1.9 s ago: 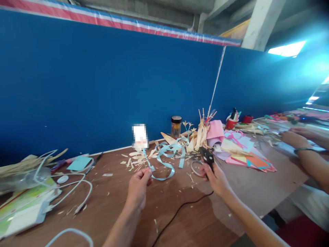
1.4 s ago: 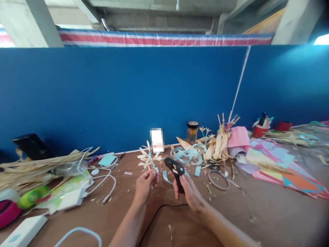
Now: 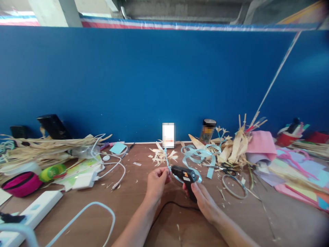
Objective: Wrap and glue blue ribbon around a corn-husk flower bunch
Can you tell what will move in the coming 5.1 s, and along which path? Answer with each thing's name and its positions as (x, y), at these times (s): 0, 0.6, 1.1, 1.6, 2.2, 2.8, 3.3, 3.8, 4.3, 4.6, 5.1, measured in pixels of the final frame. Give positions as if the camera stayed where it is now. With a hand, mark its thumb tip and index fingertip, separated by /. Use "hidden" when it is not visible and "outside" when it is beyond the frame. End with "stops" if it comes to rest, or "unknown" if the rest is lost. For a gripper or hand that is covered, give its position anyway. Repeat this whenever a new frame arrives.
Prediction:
black hot glue gun: (187, 177) (187, 177) (187, 177) (210, 166) (232, 184) (237, 189) stops
corn-husk flower bunch with blue-wrapped stem: (164, 155) (163, 155) (162, 154) (160, 152) (165, 154) (166, 155) (169, 156) (169, 157) (169, 159) (170, 160) (170, 162)
left hand: (170, 169)/(172, 171) (170, 168)/(172, 170) (168, 167)/(169, 168) (167, 167)/(167, 167) (171, 169)/(171, 169) (174, 170)/(173, 170) (176, 172)/(175, 171) (179, 173)/(178, 173) (180, 175)/(179, 174) (181, 176)/(181, 177) (182, 178)/(181, 180)
right hand: (192, 182)/(185, 190) (192, 181)/(185, 190) (192, 181)/(185, 190) (217, 172)/(202, 174) (234, 192)/(239, 189) (184, 176)/(184, 170) (176, 179)/(178, 178) (179, 176)/(177, 178) (181, 176)/(181, 180) (182, 178)/(184, 183) (184, 181)/(184, 184)

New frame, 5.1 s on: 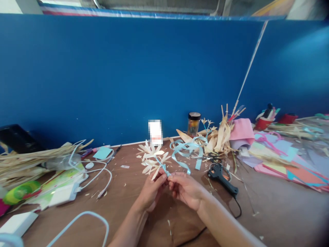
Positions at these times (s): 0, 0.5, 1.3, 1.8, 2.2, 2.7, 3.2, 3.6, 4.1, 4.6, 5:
left hand: (168, 175)/(168, 177) (168, 173)/(166, 175) (165, 173)/(161, 171) (167, 174)/(162, 169) (166, 173)/(164, 166) (168, 175)/(169, 178) (168, 175)/(169, 173) (169, 176)/(169, 178) (169, 176)/(169, 178) (168, 175)/(169, 176) (168, 175)/(170, 175)
right hand: (170, 177)/(171, 180) (169, 175)/(171, 176) (172, 172)/(174, 177) (169, 176)/(171, 180) (169, 176)/(173, 183) (170, 176)/(173, 182) (171, 177)/(173, 182) (171, 176)/(173, 181) (171, 177)/(172, 180) (169, 177)/(167, 172) (169, 178)/(165, 173)

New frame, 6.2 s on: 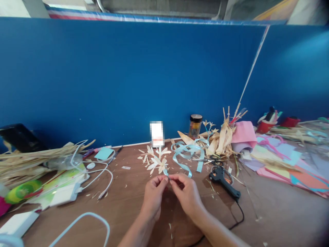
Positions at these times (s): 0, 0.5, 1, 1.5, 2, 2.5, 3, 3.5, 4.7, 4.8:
right hand: (172, 181)/(168, 178) (171, 178)/(170, 175) (171, 180)/(170, 178) (171, 180)/(174, 178) (172, 178)/(175, 177) (173, 178)/(175, 179) (172, 179)/(175, 177) (173, 177)/(177, 176) stops

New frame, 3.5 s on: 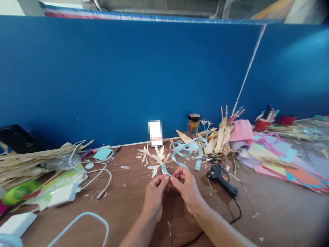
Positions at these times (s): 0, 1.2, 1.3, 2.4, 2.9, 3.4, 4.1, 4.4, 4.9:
corn-husk flower bunch with blue-wrapped stem: (158, 161) (159, 160) (159, 160) (156, 159) (156, 160) (166, 152) stops
left hand: (169, 176)/(170, 176) (170, 176)/(171, 178) (170, 176)/(171, 176) (167, 176)/(168, 179) (167, 175)/(167, 180) (162, 173)/(162, 180) (149, 169)/(149, 174) (144, 170)/(154, 169) (163, 176)/(163, 167)
right hand: (171, 176)/(176, 175) (172, 177)/(177, 177) (172, 176)/(178, 176) (168, 178)/(169, 183) (169, 177)/(167, 184) (172, 173)/(173, 180) stops

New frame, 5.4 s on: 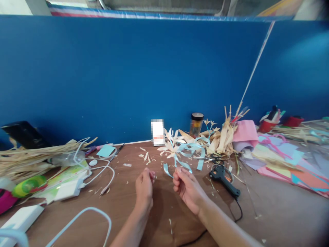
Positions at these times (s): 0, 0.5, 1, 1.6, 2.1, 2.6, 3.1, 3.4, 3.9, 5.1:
corn-husk flower bunch with blue-wrapped stem: (173, 148) (163, 156) (166, 153) (165, 155) (166, 153) (161, 157) (160, 156) (163, 156) (162, 155) (159, 155)
left hand: (153, 168)/(156, 175) (170, 173)/(173, 174) (169, 173)/(169, 169) (170, 174)/(173, 171) (171, 174)/(173, 170) (170, 176)/(172, 175) stops
right hand: (178, 169)/(178, 174) (173, 175)/(172, 180) (174, 174)/(173, 179) (174, 174)/(172, 179) (173, 174)/(173, 180) (170, 176)/(172, 181) (171, 176)/(172, 181) (172, 175)/(173, 179) (172, 175)/(172, 181) (173, 175)/(174, 179)

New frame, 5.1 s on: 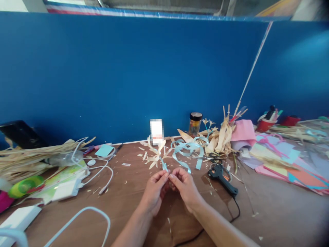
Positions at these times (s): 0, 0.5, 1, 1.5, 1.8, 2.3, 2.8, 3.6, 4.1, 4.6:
corn-husk flower bunch with blue-wrapped stem: (157, 154) (156, 152) (152, 151) (156, 150) (171, 158) (169, 168) (171, 167) (178, 173) (181, 170) (182, 173)
left hand: (169, 174)/(170, 172) (166, 172)/(167, 171) (159, 169)/(159, 170) (164, 168)/(164, 167) (177, 182)/(176, 181) (174, 189)/(175, 189) (169, 194)/(170, 192) (177, 201)/(177, 201) (151, 164)/(154, 159) (166, 172)/(167, 165)
right hand: (171, 174)/(173, 178) (194, 159)/(189, 158) (231, 155)/(231, 168) (265, 166)/(267, 165) (206, 179)/(200, 171) (192, 175)/(185, 177) (182, 174)/(177, 165) (180, 173)/(182, 178) (182, 170)/(189, 176) (182, 171)/(184, 175)

